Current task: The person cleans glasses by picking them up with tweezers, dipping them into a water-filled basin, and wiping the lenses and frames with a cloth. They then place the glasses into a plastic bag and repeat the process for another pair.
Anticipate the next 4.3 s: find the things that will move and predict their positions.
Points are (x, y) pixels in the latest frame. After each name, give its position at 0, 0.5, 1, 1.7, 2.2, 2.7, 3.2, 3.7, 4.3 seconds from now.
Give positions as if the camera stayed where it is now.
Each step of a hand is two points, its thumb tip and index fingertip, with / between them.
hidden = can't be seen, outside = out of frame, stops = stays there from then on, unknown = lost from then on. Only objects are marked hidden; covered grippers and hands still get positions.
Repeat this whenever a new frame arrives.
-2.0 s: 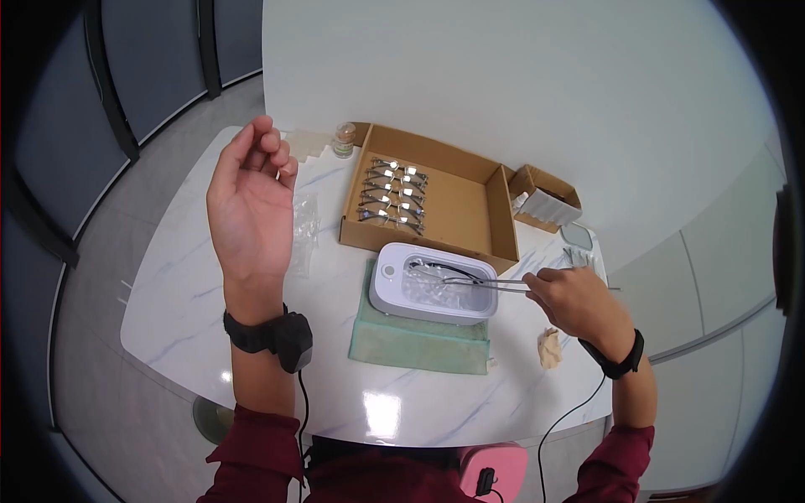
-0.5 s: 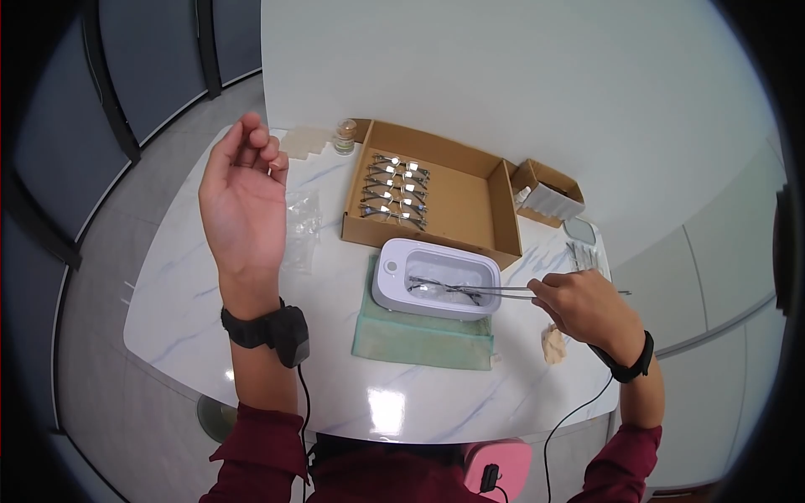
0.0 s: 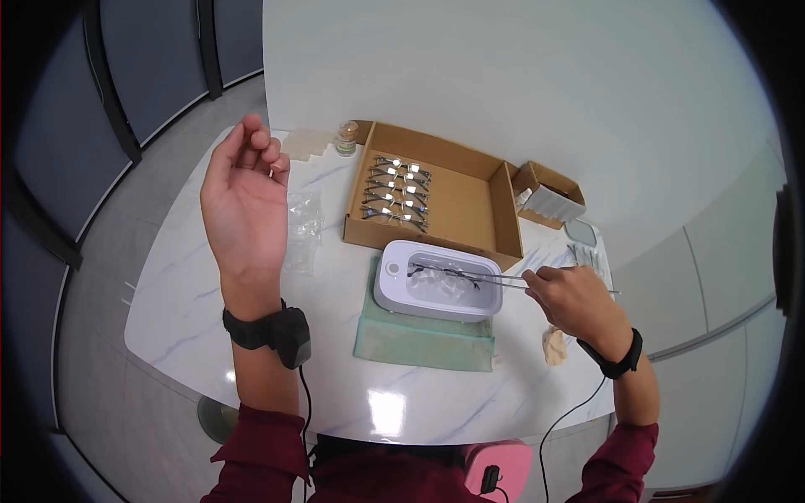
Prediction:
black-armed eyeglasses: (445, 273) (451, 267) (457, 270) (469, 255) (473, 262) (420, 329) (420, 327) (420, 329) (415, 333)
long metal tweezers: (523, 283) (528, 308) (523, 329) (535, 323) (537, 330) (481, 380) (475, 382) stops
right hand: (538, 294)/(536, 287) (551, 330)/(544, 302) (545, 350)/(542, 322) (551, 351)/(551, 320) (552, 356)/(552, 329) (505, 406)/(499, 377) (497, 408)/(490, 377) (494, 411)/(488, 381) (501, 408)/(492, 378)

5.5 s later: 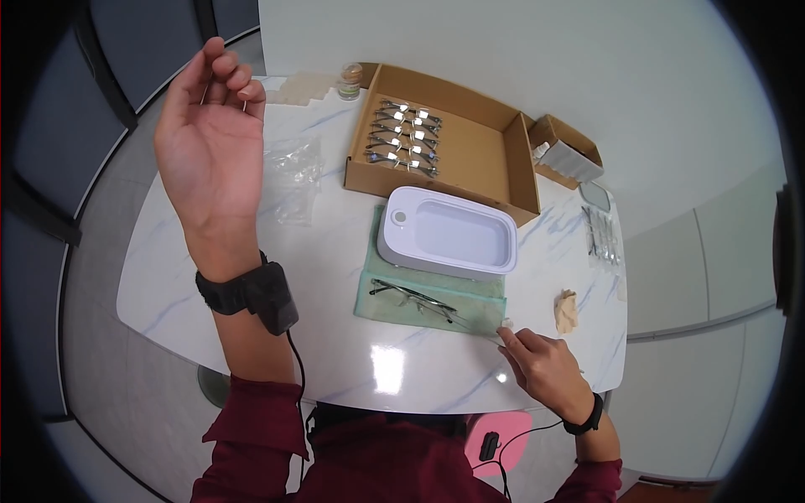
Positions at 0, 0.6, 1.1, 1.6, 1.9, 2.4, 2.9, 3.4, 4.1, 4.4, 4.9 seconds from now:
long metal tweezers: (493, 334) (495, 332) (499, 332) (550, 340) (566, 297) (559, 301) (561, 298) (560, 305) stops
beige cleaning cloth: (566, 311) (566, 311) (566, 311) (566, 311) (566, 311) (566, 311) (566, 311) (566, 297) (541, 307) (492, 286) (477, 228)
right hand: (508, 353)/(506, 331) (510, 350)/(505, 326) (513, 350)/(511, 326) (546, 363)/(547, 333) (565, 332)/(574, 315) (545, 316)/(553, 307) (548, 316)/(556, 308) (566, 315)/(576, 305) (580, 305)/(574, 304) (543, 284)/(530, 279) (519, 220)/(496, 211)

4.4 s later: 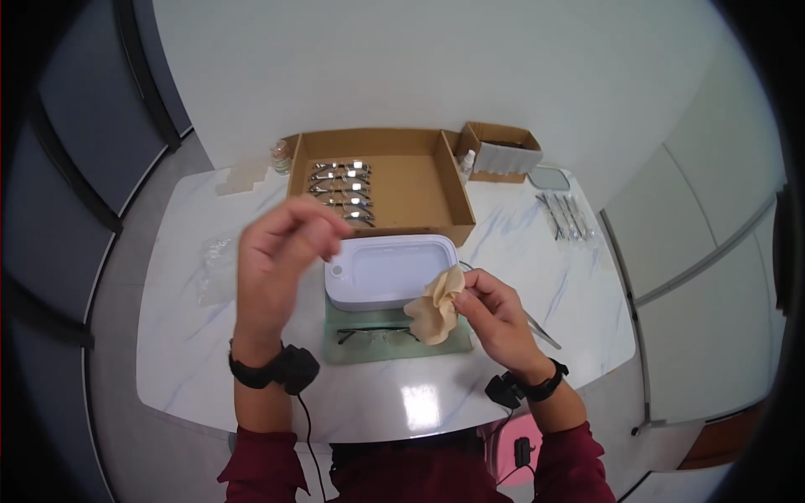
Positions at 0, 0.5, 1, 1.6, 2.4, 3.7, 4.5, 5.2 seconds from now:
black-armed eyeglasses: (379, 333) (379, 333) (379, 333) (379, 333) hidden (386, 322) (399, 312) (404, 293)
beige cleaning cloth: (435, 307) (394, 262) (398, 274) (415, 375) (385, 347) (391, 340) (407, 345) (405, 322)
left hand: (317, 224)/(334, 225) (384, 260)/(383, 244) (370, 248)/(360, 244) (379, 382)/(380, 370) (358, 316)/(353, 308) (369, 353)/(371, 344) (376, 342)/(375, 336) (387, 320)/(384, 313)
right hand: (455, 297)/(444, 295) (403, 249)/(383, 247) (404, 272)/(390, 266) (442, 379)/(438, 365) (425, 334)/(420, 319) (417, 364)/(425, 349) (441, 382)/(447, 345) (432, 335)/(446, 315)

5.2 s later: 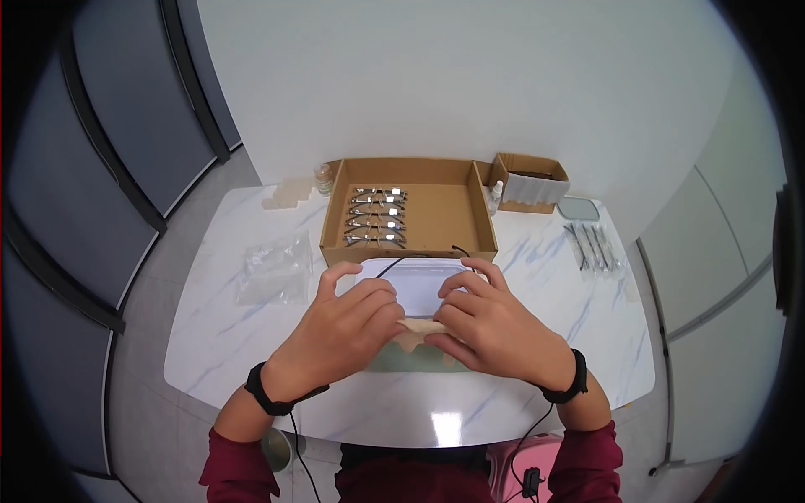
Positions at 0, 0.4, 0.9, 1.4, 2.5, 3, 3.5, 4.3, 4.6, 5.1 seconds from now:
black-armed eyeglasses: (419, 306) (416, 283) (416, 273) (425, 277) (433, 283) (431, 285) (437, 289) (441, 285) (437, 278) (435, 270)
beige cleaning cloth: (419, 333) (418, 313) (417, 301) (425, 307) (431, 308) (430, 313) (432, 317) (439, 308) (433, 302) (430, 305)
left hand: (397, 325)/(394, 317) (401, 312)/(386, 303) (399, 301)/(392, 291) (414, 309)/(403, 296) (396, 320)/(396, 311) (392, 319)/(395, 312) (404, 320)/(410, 315) (405, 319)/(402, 316) (410, 310)/(415, 301) (415, 304)/(424, 292)
right hand: (436, 342)/(449, 325) (446, 316)/(453, 306) (436, 293)/(443, 293) (440, 299)/(448, 295) (472, 308)/(464, 297) (470, 315)/(458, 308) (462, 318)/(460, 318) (477, 303)/(472, 303) (454, 299)/(458, 301) (447, 303)/(453, 300)

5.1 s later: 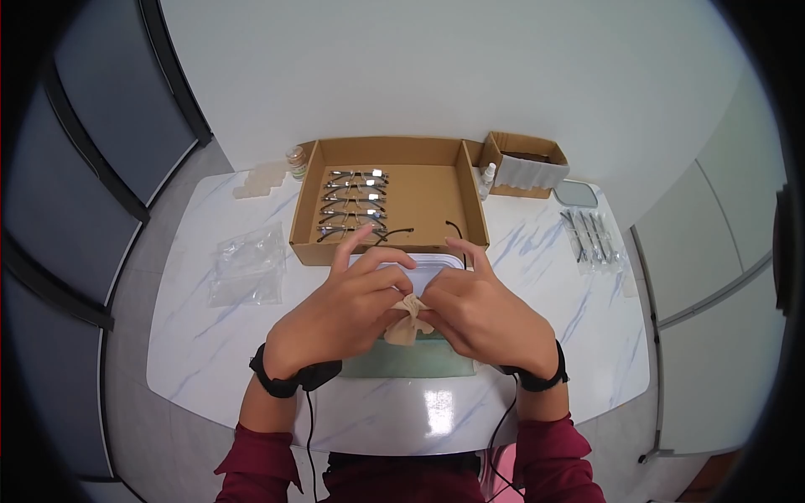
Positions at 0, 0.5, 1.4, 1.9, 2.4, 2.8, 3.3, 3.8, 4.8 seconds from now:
black-armed eyeglasses: (415, 279) (413, 257) (379, 222) (389, 242) (388, 222) (384, 230) (391, 239) (418, 311) (402, 271)
beige cleaning cloth: (410, 319) (406, 291) (392, 279) (383, 288) (405, 263) (429, 255) (416, 287) (452, 330) (468, 240)
left hand: (393, 317)/(402, 305) (399, 293)/(400, 287) (393, 283)/(386, 275) (364, 276)/(387, 247) (368, 287)/(373, 264) (405, 309)/(419, 298) (371, 284)/(380, 270) (376, 330)/(375, 323) (366, 272)/(369, 295)
right hand: (430, 318)/(437, 314) (435, 295)/(434, 293) (424, 283)/(423, 272) (405, 304)/(404, 298) (413, 291)/(406, 276) (416, 294)/(409, 270) (416, 303)/(408, 285) (461, 340)/(439, 332) (459, 256)/(454, 239)

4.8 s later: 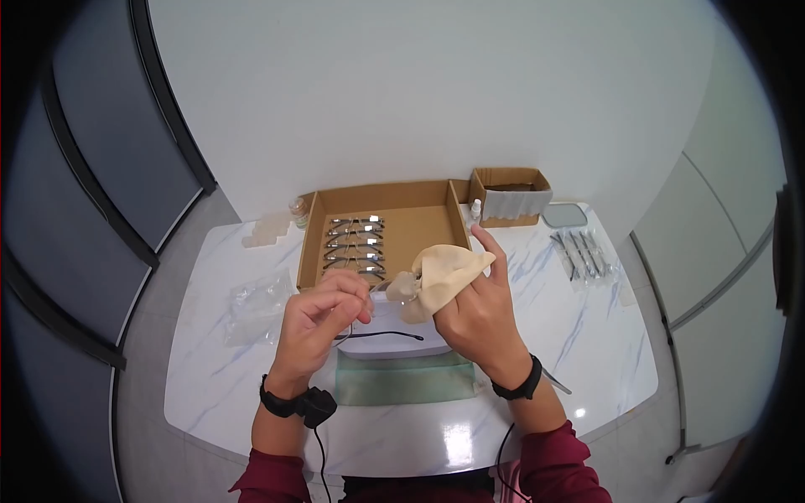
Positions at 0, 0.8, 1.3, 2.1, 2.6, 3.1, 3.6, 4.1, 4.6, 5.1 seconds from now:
black-armed eyeglasses: (390, 304) (342, 261) (353, 270) (384, 285) (372, 327) (337, 335) (319, 297) (413, 363) (381, 346) (330, 324)
beige cleaning cloth: (445, 274) (438, 260) (405, 308) (376, 338) (399, 316) (414, 319) (452, 280) (388, 319) (400, 337) (425, 327)
left hand: (359, 307)/(364, 326) (296, 275)/(316, 292) (320, 277)/(340, 287) (353, 293)/(369, 312) (336, 332)/(342, 331) (300, 341)/(298, 340) (277, 313)/(292, 326) (398, 360)/(389, 346) (344, 340)/(346, 338) (288, 330)/(292, 331)
right hand: (438, 288)/(432, 274) (444, 268)/(436, 256) (405, 330)/(389, 306) (383, 353)/(382, 348) (410, 327)/(403, 324) (419, 309)/(414, 313) (453, 273)/(438, 277) (388, 360)/(378, 347) (405, 336)/(395, 330) (425, 312)/(425, 320)

